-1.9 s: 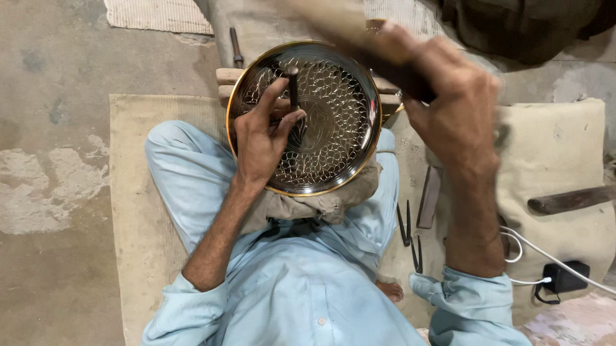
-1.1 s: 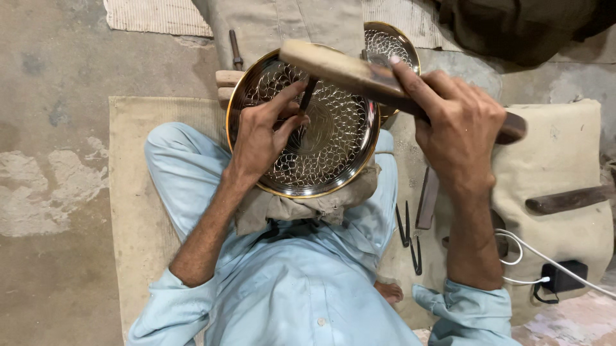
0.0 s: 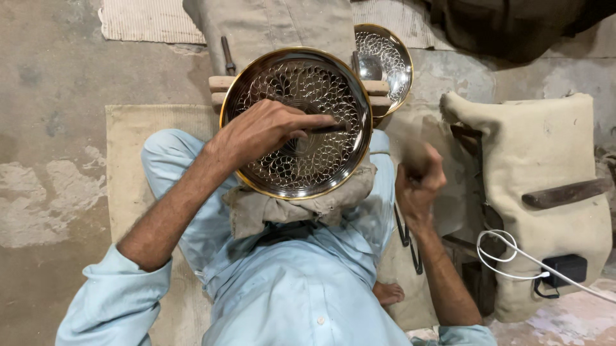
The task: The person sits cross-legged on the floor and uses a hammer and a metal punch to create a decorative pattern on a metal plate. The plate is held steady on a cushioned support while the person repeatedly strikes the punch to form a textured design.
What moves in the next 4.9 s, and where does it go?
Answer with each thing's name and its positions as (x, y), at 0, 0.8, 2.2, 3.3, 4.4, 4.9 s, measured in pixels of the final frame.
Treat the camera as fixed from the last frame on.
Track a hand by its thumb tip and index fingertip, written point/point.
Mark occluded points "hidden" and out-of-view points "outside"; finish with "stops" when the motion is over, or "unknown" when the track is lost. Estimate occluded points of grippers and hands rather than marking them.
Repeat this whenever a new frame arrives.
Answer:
flat wooden mallet stick: (412, 154) (387, 136) (394, 99) (388, 73) (396, 84) (390, 83)
dark metal punch: (322, 129) (320, 122) (298, 105) (270, 99) (282, 104) (298, 108)
left hand: (305, 138)/(335, 119) (303, 134)/(332, 112) (291, 118)/(297, 83) (282, 113)/(259, 83) (288, 115)/(273, 80) (292, 124)/(294, 90)
right hand: (404, 162)/(422, 143) (395, 170)/(410, 137) (410, 117)/(395, 88) (402, 75)/(375, 52) (408, 91)/(380, 57) (392, 125)/(417, 88)

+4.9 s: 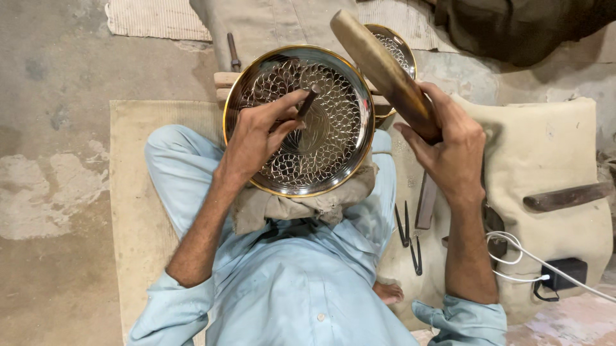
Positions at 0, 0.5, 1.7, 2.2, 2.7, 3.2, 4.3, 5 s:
flat wooden mallet stick: (397, 85) (396, 96) (395, 87) (404, 104) (392, 99) (392, 120) (408, 182) (392, 101)
dark metal punch: (305, 109) (303, 112) (286, 106) (296, 110) (302, 115) (315, 118) (331, 147) (245, 104)
left hand: (299, 124)/(302, 91) (298, 125)/(302, 90) (294, 123)/(280, 92) (296, 124)/(293, 93) (301, 129)/(301, 94) (308, 134)/(319, 102) (311, 143)/(341, 138) (263, 113)/(235, 88)
right hand: (398, 127)/(423, 90) (427, 126)/(430, 82) (402, 91)/(377, 60) (424, 122)/(404, 88) (421, 135)/(415, 89) (419, 143)/(410, 109) (393, 178)/(404, 166) (373, 140)/(392, 114)

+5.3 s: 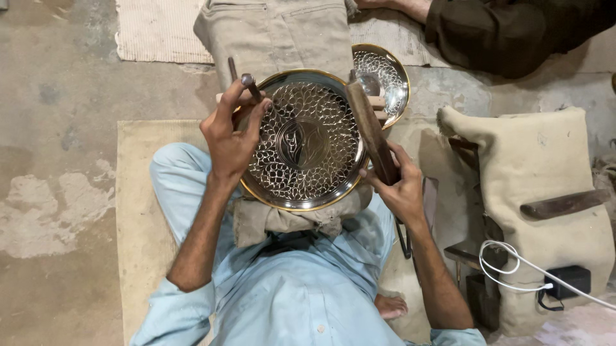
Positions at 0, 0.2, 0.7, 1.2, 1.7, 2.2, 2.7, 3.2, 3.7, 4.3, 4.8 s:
flat wooden mallet stick: (373, 137) (391, 114) (346, 71) (364, 66) (381, 61) (388, 67) (390, 69) (384, 62) (394, 74) (407, 82) (433, 98)
dark metal punch: (254, 91) (269, 99) (274, 103) (273, 104) (282, 99) (289, 98) (292, 98) (286, 99) (296, 100) (309, 106) (319, 112)
left hand: (264, 104)/(245, 78) (281, 117)/(255, 84) (289, 114)/(261, 87) (290, 114)/(261, 88) (297, 114)/(272, 85) (297, 114)/(281, 85) (294, 115)/(286, 83) (300, 114)/(278, 83) (299, 118)/(290, 86) (305, 125)/(307, 90) (307, 130)/(320, 95)
right hand: (362, 174)/(379, 142) (376, 156)/(398, 117) (367, 102)/(369, 54) (360, 64)/(327, 47) (379, 62)/(345, 38) (394, 71)/(360, 46) (396, 75)/(364, 48) (389, 65)/(362, 42) (398, 80)/(374, 55) (416, 115)/(427, 74) (426, 141)/(451, 101)

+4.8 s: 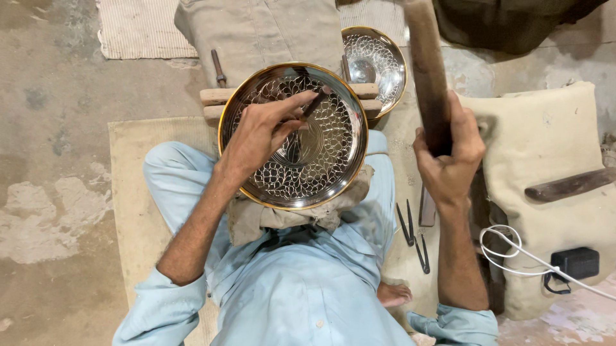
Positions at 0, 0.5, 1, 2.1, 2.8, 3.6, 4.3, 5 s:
flat wooden mallet stick: (431, 86) (420, 149) (394, 152) (384, 141) (367, 61) (377, 69) (370, 62) (378, 65)
dark metal punch: (312, 107) (329, 130) (324, 121) (312, 117) (275, 100) (271, 102) (258, 109) (277, 99)
left hand: (300, 126)/(311, 89) (304, 134)/(338, 117) (308, 137)/(334, 113) (295, 117)/(324, 105) (282, 118)/(266, 80) (275, 118)/(262, 84) (274, 121)/(243, 94) (285, 119)/(269, 82)
right hand: (425, 133)/(450, 90) (400, 161)/(437, 141) (399, 169)/(416, 144) (398, 166)/(407, 135) (394, 97)/(394, 53) (389, 70)/(363, 51) (362, 59)/(324, 45) (411, 85)/(380, 44)

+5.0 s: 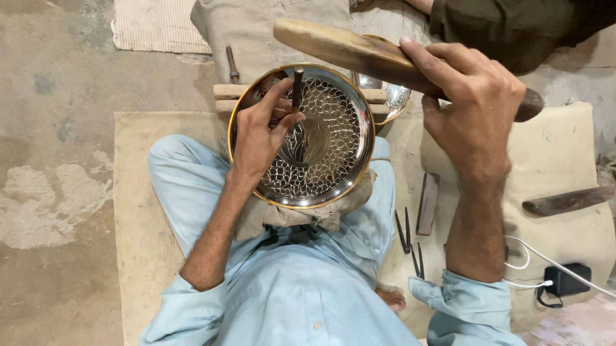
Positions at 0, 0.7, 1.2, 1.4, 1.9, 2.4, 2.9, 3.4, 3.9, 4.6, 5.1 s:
flat wooden mallet stick: (404, 67) (390, 55) (390, 61) (400, 76) (404, 80) (401, 57) (392, 65) (399, 72) (398, 56) (400, 83) (392, 73)
dark metal punch: (296, 95) (295, 97) (294, 99) (293, 99) (295, 101) (291, 99) (295, 104) (293, 105) (294, 104) (285, 110) (278, 114)
left hand: (302, 116)/(290, 78) (296, 115)/(290, 78) (294, 116)/(288, 81) (294, 114)/(287, 82) (294, 116)/(289, 84) (300, 120)/(285, 84) (300, 121)/(289, 86) (296, 120)/(289, 87) (298, 123)/(288, 88) (298, 124)/(276, 94) (296, 123)/(264, 100)
right hand: (434, 89)/(411, 46) (425, 79)/(411, 35) (423, 88)/(409, 48) (421, 89)/(398, 55) (418, 82)/(394, 61) (427, 95)/(420, 40) (421, 90)/(407, 49) (419, 84)/(398, 49) (430, 86)/(415, 33) (404, 87)/(374, 66) (398, 75)/(371, 51)

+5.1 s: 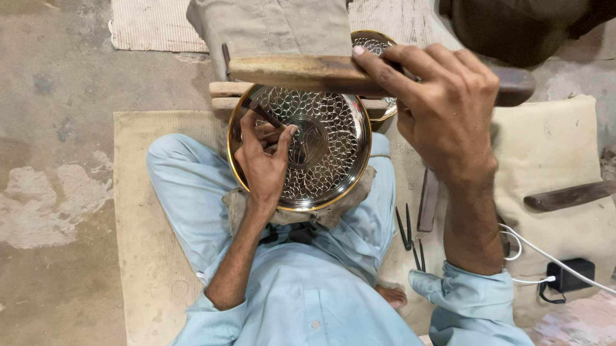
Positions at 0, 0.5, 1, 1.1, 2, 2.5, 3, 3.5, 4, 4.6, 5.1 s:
flat wooden mallet stick: (383, 77) (367, 73) (394, 82) (387, 72) (395, 79) (418, 104) (388, 166) (412, 154) (413, 153) (397, 87) (405, 90)
dark metal punch: (272, 118) (275, 119) (291, 110) (293, 110) (310, 110) (326, 123) (336, 139) (335, 135) (331, 128) (301, 111) (299, 110)
left hand: (291, 127)/(258, 105) (293, 126)/(267, 106) (301, 126)/(286, 97) (299, 126)/(288, 96) (310, 131)/(308, 94) (315, 140)/(330, 109) (316, 147)/(345, 131) (320, 145)/(344, 127) (315, 145)/(339, 116) (303, 131)/(298, 95) (300, 129)/(296, 94)
right hand: (390, 78)/(360, 56) (382, 66)/(342, 47) (404, 84)/(380, 62) (406, 100)/(391, 59) (418, 126)/(423, 74) (414, 149)/(438, 109) (400, 192)/(408, 160) (411, 183)/(430, 150) (411, 168)/(430, 136) (411, 124)/(424, 80) (417, 108)/(405, 68)

